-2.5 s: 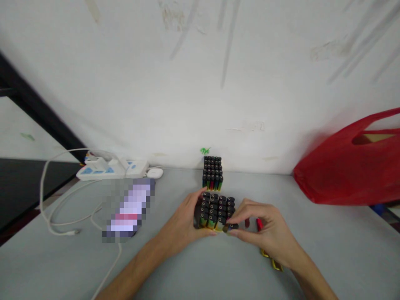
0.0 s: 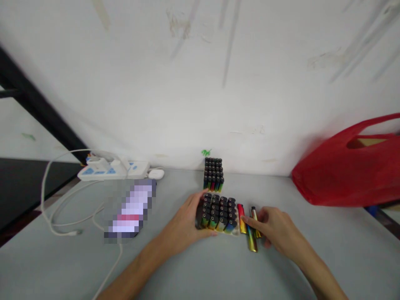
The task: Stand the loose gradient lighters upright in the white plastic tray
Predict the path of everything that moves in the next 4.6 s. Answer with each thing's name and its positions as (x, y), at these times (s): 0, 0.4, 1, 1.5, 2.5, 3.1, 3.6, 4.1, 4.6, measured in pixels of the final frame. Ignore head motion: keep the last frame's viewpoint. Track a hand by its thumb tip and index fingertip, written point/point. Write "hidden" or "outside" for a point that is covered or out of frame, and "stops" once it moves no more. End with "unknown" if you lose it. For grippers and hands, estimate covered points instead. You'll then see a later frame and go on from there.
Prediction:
yellow gradient lighter: (256, 222) (261, 217) (255, 200) (253, 203) stops
right hand: (243, 215)/(258, 227) (253, 206)/(262, 220) (251, 191)/(249, 197) (255, 188)/(250, 203) (253, 192)/(259, 213) (253, 193)/(259, 215) (249, 196)/(256, 215) (250, 192)/(255, 216) (248, 196)/(255, 215)

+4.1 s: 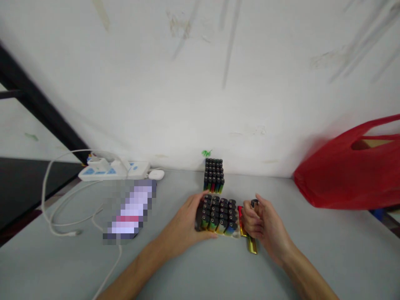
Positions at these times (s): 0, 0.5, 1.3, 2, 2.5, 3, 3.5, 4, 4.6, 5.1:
yellow gradient lighter: (254, 207) (254, 206) (242, 208) (238, 214) (240, 208) (240, 210) stops
red-yellow gradient lighter: (241, 221) (241, 221) (241, 221) (241, 221) (241, 221) (241, 221) (241, 221) (244, 223) (250, 210) (257, 212)
right hand: (251, 194)/(256, 218) (249, 198)/(256, 217) (242, 197)/(236, 200) (237, 205)/(236, 208) (241, 202)/(239, 201) (241, 207)/(238, 205) (245, 205)/(244, 208) (243, 211)/(244, 210) (245, 208)/(248, 212) (244, 216)/(240, 210)

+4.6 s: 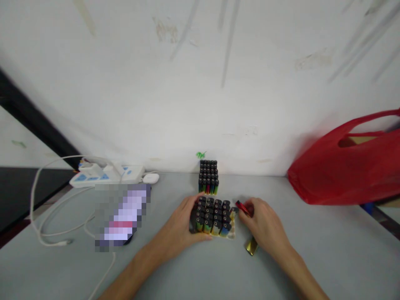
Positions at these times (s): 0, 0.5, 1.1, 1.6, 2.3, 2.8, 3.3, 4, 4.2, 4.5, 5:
red-yellow gradient lighter: (244, 209) (249, 211) (250, 213) (251, 210) (253, 205) (252, 207) (250, 208) (250, 207) (249, 211) (244, 210) (236, 222)
right hand: (241, 207)/(244, 212) (238, 215)/(234, 210) (232, 213)/(235, 217) (245, 200)/(238, 201) (249, 192)/(256, 216) (247, 193)/(254, 216) (245, 193)/(251, 217) (245, 191)/(247, 213) (245, 190)/(239, 202) (244, 197)/(237, 200) (233, 230)/(229, 220)

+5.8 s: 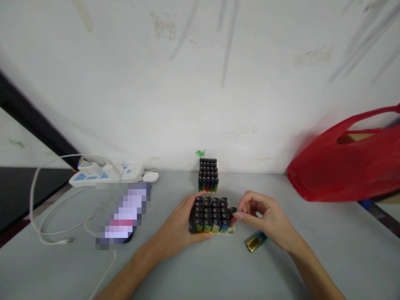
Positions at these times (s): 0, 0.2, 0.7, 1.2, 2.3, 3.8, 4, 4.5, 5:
blue-yellow gradient lighter: (257, 241) (257, 241) (255, 231) (252, 208) (247, 210) (248, 209) (247, 207) (248, 222) (236, 227)
left hand: (210, 236)/(208, 194) (211, 237)/(208, 194) (211, 237)/(207, 193) (210, 236)/(207, 193) (210, 236)/(207, 193) (211, 236)/(207, 205) stops
right hand: (233, 212)/(240, 215) (241, 221)/(244, 215) (249, 244)/(251, 233) (244, 205)/(248, 212) (240, 194)/(249, 219) (241, 197)/(249, 218) (242, 192)/(243, 214) (245, 217)/(241, 220) (236, 234)/(233, 226)

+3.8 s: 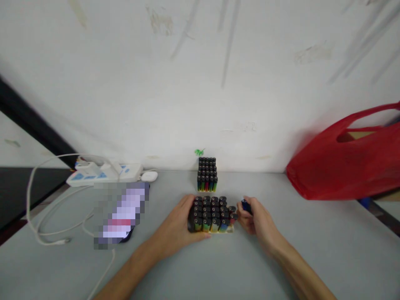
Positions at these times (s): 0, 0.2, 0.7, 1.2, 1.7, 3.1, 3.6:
blue-yellow gradient lighter: (247, 208) (246, 206) (247, 221) (235, 226) (234, 226) (232, 227) (231, 234)
left hand: (210, 235)/(206, 204) (210, 235)/(207, 204) (210, 234)/(207, 205) (211, 235)/(207, 204) (211, 235)/(207, 204) (211, 236)/(207, 195) (209, 228)/(201, 189)
right hand: (240, 196)/(248, 217) (241, 190)/(242, 213) (244, 215)/(240, 219) (234, 233)/(231, 225) (233, 230)/(236, 227) (223, 240)/(219, 196) (228, 251)/(220, 196)

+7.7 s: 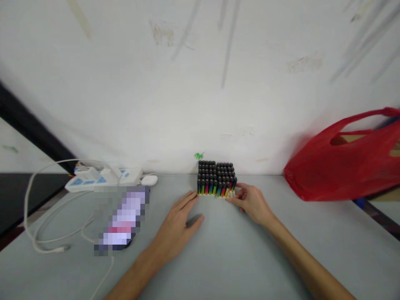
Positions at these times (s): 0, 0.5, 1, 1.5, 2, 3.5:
left hand: (201, 216)/(201, 197) (201, 217)/(201, 197) (198, 214)/(203, 196) (198, 214)/(203, 195) (200, 214)/(202, 196) (203, 205)/(203, 196)
right hand: (227, 198)/(229, 189) (228, 195)/(229, 186) (232, 197)/(232, 184) (233, 198)/(230, 196) stops

